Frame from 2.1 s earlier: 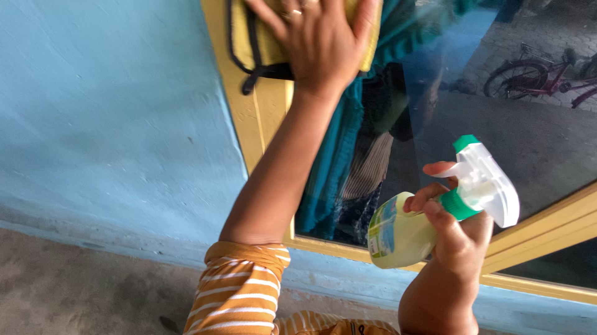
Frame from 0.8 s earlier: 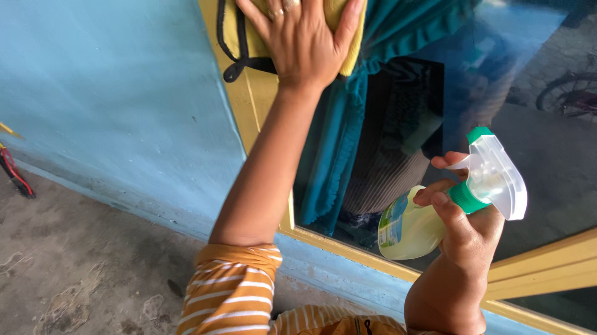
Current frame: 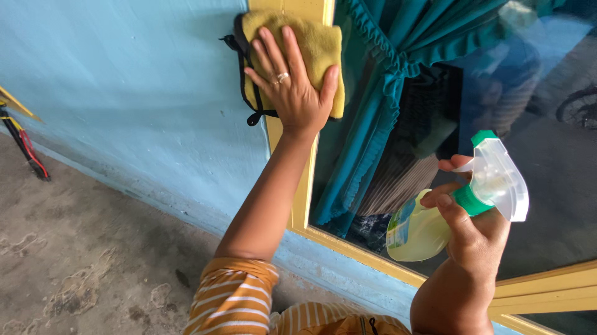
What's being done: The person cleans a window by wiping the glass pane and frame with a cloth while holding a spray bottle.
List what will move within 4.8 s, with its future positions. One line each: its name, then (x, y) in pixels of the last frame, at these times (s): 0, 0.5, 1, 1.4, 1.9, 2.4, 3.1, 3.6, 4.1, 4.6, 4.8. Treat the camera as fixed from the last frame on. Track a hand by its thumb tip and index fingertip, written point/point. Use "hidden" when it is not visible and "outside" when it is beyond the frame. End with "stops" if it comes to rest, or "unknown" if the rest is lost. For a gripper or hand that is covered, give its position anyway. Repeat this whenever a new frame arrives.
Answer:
yellow cloth with black trim: (292, 65) (301, 54) (289, 25) (344, 24) (373, 59) (393, 65) (383, 60) (361, 40) (322, 50) (366, 47) (384, 46)
spray bottle with white and green trigger head: (454, 207) (457, 209) (464, 211) (464, 208) (472, 211) (477, 209) (481, 212) (486, 206) (487, 205) (489, 207) (486, 210)
left hand: (336, 65)/(286, 27) (349, 53)/(299, 12) (335, 3)/outside (401, 19)/outside (424, 69)/(389, 20) (449, 74)/(417, 23) (437, 72)/(407, 16) (410, 44)/outside (362, 43)/(327, 6) unknown
right hand: (446, 197)/(465, 162) (452, 201)/(469, 165) (455, 202)/(471, 169) (452, 201)/(471, 162) (459, 201)/(479, 166) (464, 202)/(491, 164) (470, 205)/(496, 166) (477, 197)/(497, 162) (476, 198)/(495, 160) (481, 199)/(500, 166) (478, 202)/(503, 166)

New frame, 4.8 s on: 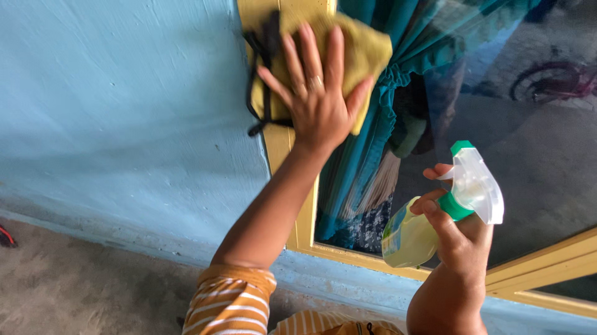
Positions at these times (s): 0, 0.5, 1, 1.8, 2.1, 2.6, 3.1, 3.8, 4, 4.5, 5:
yellow cloth with black trim: (317, 71) (354, 53) (359, 33) (420, 72) (389, 85) (326, 69) (437, 43) (418, 42) (414, 85) (410, 42) (378, 35)
spray bottle with white and green trigger head: (441, 212) (443, 213) (453, 226) (461, 222) (462, 217) (464, 195) (505, 235) (482, 224) (473, 217) (476, 217) (491, 213)
left hand: (370, 72)/(331, 29) (408, 63)/(380, 17) (428, 30)/outside (469, 84)/(458, 38) (429, 102)/(417, 60) (368, 68)/(339, 34) (501, 48)/(491, 11) (476, 41)/(463, 7) (463, 87)/(450, 48) (473, 31)/outside (435, 25)/outside
right hand: (432, 205)/(448, 167) (430, 206)/(451, 172) (441, 215)/(464, 184) (447, 211)/(474, 180) (449, 203)/(477, 172) (452, 184)/(474, 158) (494, 221)/(522, 199) (473, 212)/(498, 184) (463, 205)/(489, 177) (467, 205)/(497, 176) (479, 202)/(506, 168)

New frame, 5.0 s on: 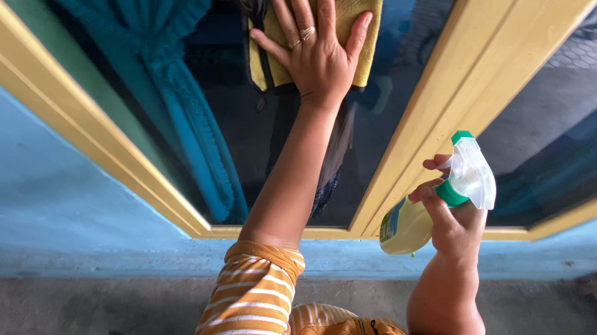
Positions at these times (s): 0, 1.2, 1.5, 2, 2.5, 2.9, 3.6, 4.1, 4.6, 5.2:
yellow cloth with black trim: (312, 39) (213, 60) (201, 53) (175, 70) (198, 91) (220, 65) (269, 71) (282, 67) (333, 68) (348, 62)
spray bottle with white and green trigger head: (437, 199) (389, 187) (376, 186) (366, 189) (370, 190) (379, 196) (398, 203) (407, 206) (420, 206) (426, 201)
left hand: (364, 26)/outside (259, 42)/(202, 7) (247, 44)/(205, 2) (210, 44)/(143, 21) (241, 70)/(179, 42) (271, 50)/(213, 13) (317, 55)/(267, 13) (329, 57)/(279, 21) (378, 69)/(345, 33) (392, 60)/(359, 26)
right hand: (427, 191)/(444, 156) (379, 181)/(382, 149) (365, 179)/(370, 143) (355, 181)/(360, 146) (360, 183)/(364, 149) (367, 188)/(377, 152) (387, 194)/(398, 161) (394, 197)/(408, 163) (407, 197)/(423, 162) (413, 193)/(429, 159)

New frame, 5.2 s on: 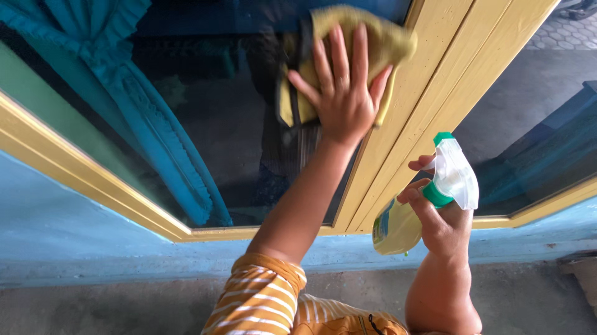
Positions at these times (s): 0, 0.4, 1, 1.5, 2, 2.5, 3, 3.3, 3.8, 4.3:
yellow cloth with black trim: (343, 67) (332, 38) (306, 46) (262, 47) (264, 61) (258, 69) (271, 68) (272, 72) (204, 50) (195, 42)
spray bottle with white and green trigger head: (425, 200) (429, 199) (423, 199) (420, 198) (422, 195) (433, 188) (439, 181) (432, 182) (427, 185) (419, 188)
left hand: (386, 64)/(354, 31) (386, 23)/outside (356, 38)/(312, 4) (312, 31)/(258, 4) (310, 50)/(256, 18) (301, 50)/(239, 22) (317, 51)/(257, 13) (317, 57)/(260, 21) (240, 14)/outside (233, 7)/outside
right hand: (412, 193)/(427, 159) (416, 192)/(430, 157) (410, 192)/(423, 157) (408, 191)/(419, 155) (409, 188)/(416, 154) (422, 182)/(427, 147) (428, 175)/(430, 139) (421, 178)/(420, 142) (416, 178)/(420, 144) (409, 182)/(415, 147)

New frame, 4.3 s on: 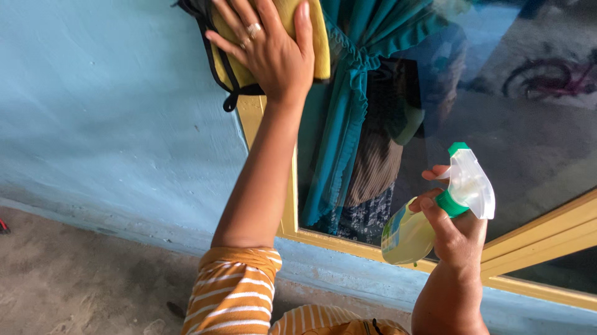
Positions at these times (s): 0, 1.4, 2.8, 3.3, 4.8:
yellow cloth with black trim: (266, 39) (409, 72) (342, 59) (317, 47) (472, 89)
spray bottle with white and green trigger head: (437, 209) (488, 235) (499, 227) (476, 215) (591, 225)
left hand: (303, 15)/outside (456, 73)/(438, 33) (385, 57)/(340, 28) (359, 47)/(315, 17) (525, 89)/(508, 49)
right hand: (428, 201)/(442, 169) (475, 222)/(501, 194) (485, 215)/(508, 183) (465, 204)/(488, 172) (571, 214)/outside

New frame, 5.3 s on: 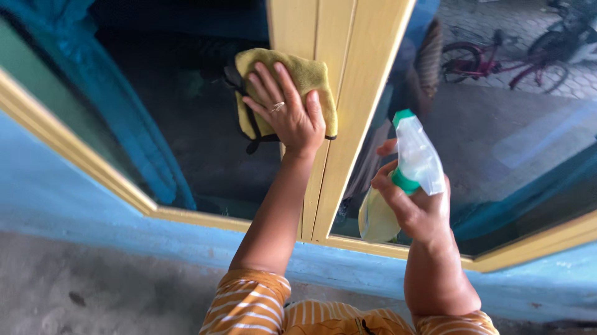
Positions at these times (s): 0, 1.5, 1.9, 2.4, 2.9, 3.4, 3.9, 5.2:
yellow cloth with black trim: (285, 95) (346, 87) (330, 49) (387, 34) (385, 49) (392, 78) (401, 79) (520, 99)
spray bottle with white and green trigger head: (399, 184) (446, 207) (497, 214) (554, 231) (565, 232) (561, 233) (560, 219) outside
left hand: (314, 89)/(278, 62) (396, 98)/(396, 57) (381, 46)/(346, 13) (452, 18)/outside (448, 31)/outside (444, 69)/(399, 29) (451, 79)/(424, 38) (564, 121)/(587, 81)
right hand: (382, 180)/(391, 146) (438, 200)/(453, 166) (484, 204)/(495, 172) (544, 223)/(551, 185) (554, 225)/(560, 189) (551, 223)/(555, 189) (540, 205)/(555, 182) outside

